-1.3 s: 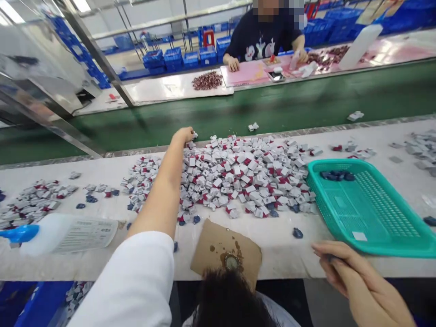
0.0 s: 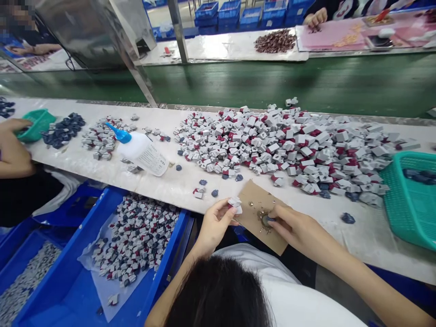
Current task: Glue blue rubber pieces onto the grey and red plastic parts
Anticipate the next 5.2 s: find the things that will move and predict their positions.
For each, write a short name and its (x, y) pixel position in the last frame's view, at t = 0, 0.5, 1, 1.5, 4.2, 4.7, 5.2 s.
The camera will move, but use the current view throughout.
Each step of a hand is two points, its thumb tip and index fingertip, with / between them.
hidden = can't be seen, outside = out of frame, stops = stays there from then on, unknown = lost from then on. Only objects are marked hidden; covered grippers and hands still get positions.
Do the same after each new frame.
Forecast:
grey and red plastic part: (235, 205) (234, 206) (244, 210) (252, 217) hidden hidden hidden
blue rubber piece: (268, 219) (267, 218) (268, 209) (264, 218) hidden hidden hidden
grey and red plastic part: hidden hidden hidden hidden (236, 58) (231, 169) (244, 206)
blue rubber piece: hidden hidden hidden hidden (311, 199) (272, 218) (266, 220)
left hand: (239, 207)/(237, 200) (240, 208)/(236, 202) (251, 217)/(243, 205) (260, 228)/(248, 212) (245, 61)/(239, 63) (235, 174)/(232, 170) (251, 210)/(240, 202)
right hand: (271, 221)/(273, 225) (268, 220)/(271, 225) (270, 212)/(269, 209) (261, 222)/(263, 225) (314, 206)/(308, 197) (276, 222)/(273, 224) (272, 222)/(270, 226)

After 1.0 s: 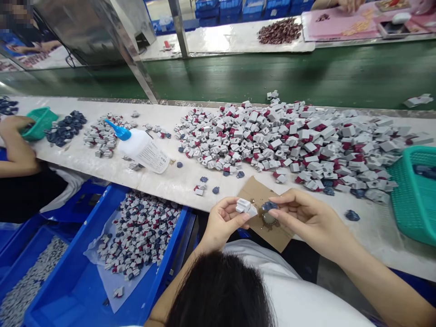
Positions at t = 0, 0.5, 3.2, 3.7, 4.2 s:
grey and red plastic part: (245, 208) (253, 215) hidden hidden hidden
blue rubber piece: (269, 207) (266, 216) hidden hidden hidden
grey and red plastic part: hidden hidden (237, 51) (232, 166) (245, 203)
blue rubber piece: hidden hidden (314, 197) (274, 216) (267, 217)
left hand: (252, 215)/(244, 203) (261, 226)/(249, 210) (247, 53)/(241, 56) (236, 171)/(233, 167) (252, 208)/(241, 200)
right hand: (271, 209)/(271, 207) (262, 220)/(264, 223) (317, 204)/(311, 194) (278, 219)/(274, 222) (273, 220)/(271, 224)

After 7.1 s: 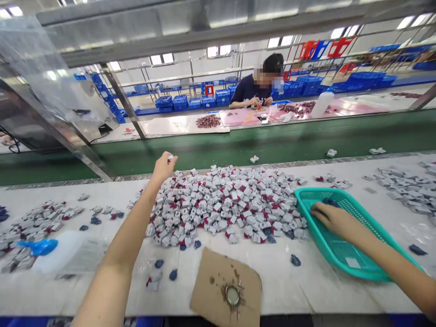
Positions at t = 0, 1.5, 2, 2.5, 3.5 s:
grey and red plastic part: (170, 158) (203, 288) (204, 289) (211, 293) (241, 324)
blue rubber piece: hidden (230, 297) (223, 281) (213, 294) hidden
left hand: (177, 158)/(176, 160) (210, 297)/(208, 280) (208, 298)/(205, 277) (217, 304)/(211, 284) outside/(227, 321)

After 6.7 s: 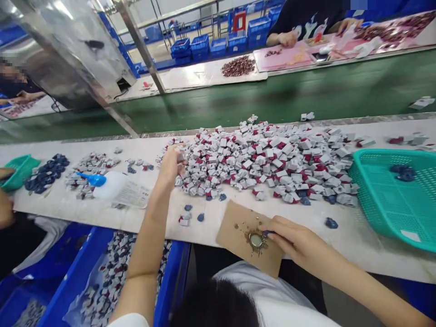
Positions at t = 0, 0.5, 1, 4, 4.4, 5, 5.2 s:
grey and red plastic part: (178, 150) (206, 223) (216, 234) hidden hidden hidden hidden
blue rubber piece: (266, 233) (252, 242) (226, 233) hidden hidden hidden hidden
left hand: (178, 149)/(186, 146) (208, 222)/(207, 216) (228, 245)/(221, 230) (178, 122)/(174, 113) (191, 120)/(187, 118) (216, 119)/(213, 117) (227, 113)/(222, 115)
right hand: (269, 231)/(257, 231) (257, 242)/(261, 250) (230, 236)/(229, 234) unknown

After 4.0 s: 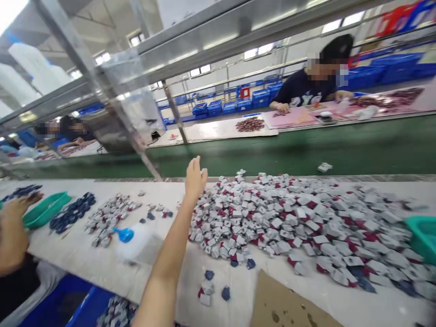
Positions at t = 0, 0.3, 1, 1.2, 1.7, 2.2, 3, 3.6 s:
grey and red plastic part: hidden hidden hidden hidden hidden (233, 284) (263, 323) outside
blue rubber piece: hidden hidden hidden hidden outside (423, 308) outside outside
left hand: (205, 175)/(201, 167) (213, 170)/(209, 167) (236, 169)/(233, 168) (248, 168)/(243, 168) (261, 187)/(266, 182) (242, 286)/(239, 268) outside/(261, 311) outside/(273, 322)

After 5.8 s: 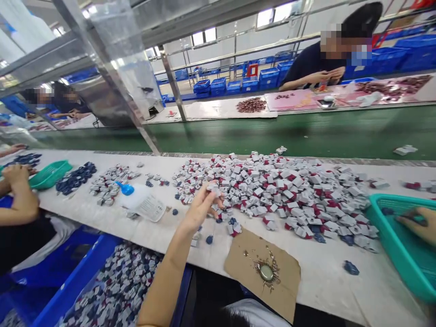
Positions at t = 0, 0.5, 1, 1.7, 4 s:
grey and red plastic part: (214, 190) (224, 245) (242, 256) (247, 258) hidden
blue rubber piece: hidden hidden (265, 271) (259, 256) hidden
left hand: (219, 188)/(218, 181) (231, 248)/(227, 243) (249, 265)/(244, 258) (255, 268)/(248, 254) (221, 153)/(220, 150)

